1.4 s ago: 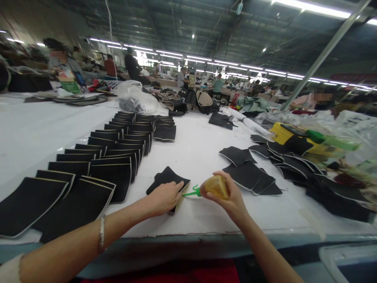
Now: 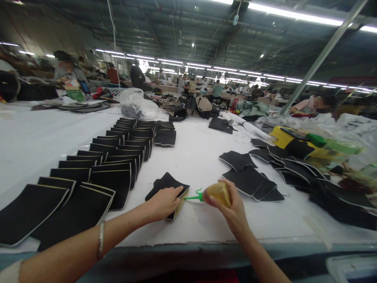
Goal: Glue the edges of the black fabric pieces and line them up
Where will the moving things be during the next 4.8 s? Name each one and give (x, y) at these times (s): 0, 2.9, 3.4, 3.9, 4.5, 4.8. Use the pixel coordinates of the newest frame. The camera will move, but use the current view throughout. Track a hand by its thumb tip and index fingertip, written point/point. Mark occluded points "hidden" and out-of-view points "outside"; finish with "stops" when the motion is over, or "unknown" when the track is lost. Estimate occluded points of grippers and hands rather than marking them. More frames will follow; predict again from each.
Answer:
glue bottle with green nozzle: (217, 195) hidden hidden (258, 190) (262, 193) (247, 196)
black fabric piece: (168, 191) (166, 144) stops
black fabric piece: (246, 180) hidden hidden (166, 206) (177, 195) (174, 192)

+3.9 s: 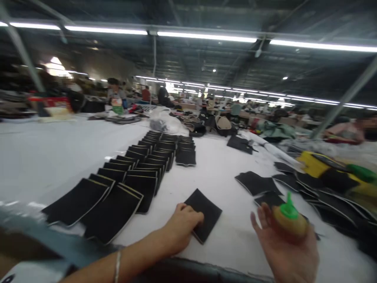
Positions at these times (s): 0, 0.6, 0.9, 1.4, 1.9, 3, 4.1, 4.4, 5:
glue bottle with green nozzle: (290, 221) (294, 225) (276, 224) (265, 220) (242, 208) (242, 205) (237, 215) (238, 214) (233, 222)
black fabric piece: (201, 214) (203, 207) (199, 204) (197, 201) (195, 199) (194, 200) stops
left hand: (198, 237)/(210, 231) (200, 216)/(199, 206) (205, 222)/(202, 212) (203, 208)/(201, 212) (202, 207)/(206, 210) (201, 210)/(207, 206) stops
right hand: (318, 227)/(288, 212) (306, 224)/(304, 221) (279, 222)/(278, 216) (261, 219)/(271, 207) (231, 210)/(243, 194) (234, 206)/(244, 194) (231, 218)/(238, 203) (231, 217)/(239, 203) (230, 222)/(236, 206)

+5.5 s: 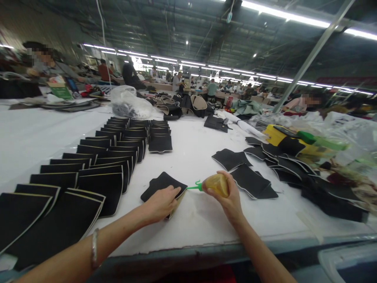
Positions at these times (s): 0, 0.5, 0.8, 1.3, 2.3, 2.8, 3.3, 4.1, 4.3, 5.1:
glue bottle with green nozzle: (216, 186) (230, 190) (249, 189) (261, 192) (269, 197) (268, 198) (239, 192) (226, 201) (219, 202) (207, 195)
black fabric piece: (164, 191) (167, 197) (167, 195) (161, 146) (162, 152) stops
black fabric piece: (231, 160) (231, 160) (231, 160) (231, 160) (228, 160) (160, 203) (162, 204) (158, 198) stops
left hand: (175, 198)/(182, 191) (166, 187)/(166, 180) (160, 184)/(156, 181) (159, 148)/(160, 148) (224, 170)/(225, 168) (173, 186)/(183, 194) (175, 214)/(173, 206) (175, 205)/(172, 210) stops
right hand: (208, 189)/(218, 174) (236, 185)/(226, 179) (258, 188)/(236, 177) (270, 196)/(247, 180) (273, 199)/(256, 182) (283, 201)/(254, 182) (247, 192)/(237, 180) (221, 204)/(230, 184) (211, 206)/(222, 184) (197, 201)/(207, 180)

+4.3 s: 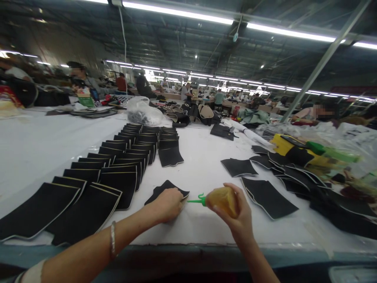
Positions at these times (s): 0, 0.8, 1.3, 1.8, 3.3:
glue bottle with green nozzle: (222, 201) (212, 195) (213, 201) stops
right hand: (214, 204)/(225, 186) (203, 199)/(212, 181) (205, 204)/(213, 186) (205, 207)/(214, 189) (208, 210)/(217, 191)

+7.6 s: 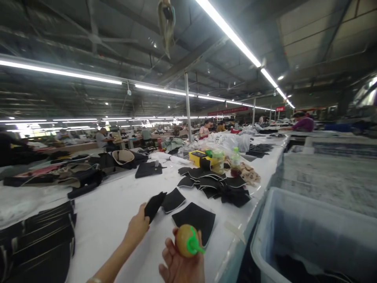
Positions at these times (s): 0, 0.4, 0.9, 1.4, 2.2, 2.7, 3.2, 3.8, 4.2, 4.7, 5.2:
glue bottle with green nozzle: (187, 240) (184, 244) (167, 268) outside outside outside outside outside outside outside outside
black fabric piece: (154, 206) outside hidden hidden hidden hidden hidden hidden hidden hidden hidden
left hand: (144, 218)/(146, 206) outside outside outside outside outside outside outside outside outside outside
right hand: (197, 232)/(175, 230) (192, 234)/(171, 235) (173, 253)/(164, 248) outside/(158, 257) outside/(121, 278) outside/(116, 277) outside/(124, 271) outside outside outside outside/(136, 264)

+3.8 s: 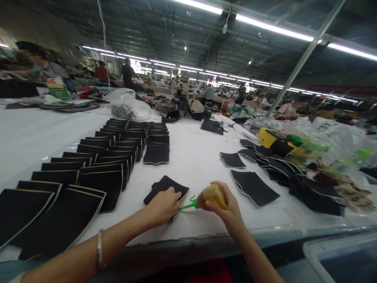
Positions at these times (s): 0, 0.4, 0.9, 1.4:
glue bottle with green nozzle: (212, 197) (211, 200) (210, 207) (216, 189)
right hand: (207, 200)/(213, 185) (206, 205)/(211, 188) (206, 210)/(211, 190) (211, 193)/(219, 179)

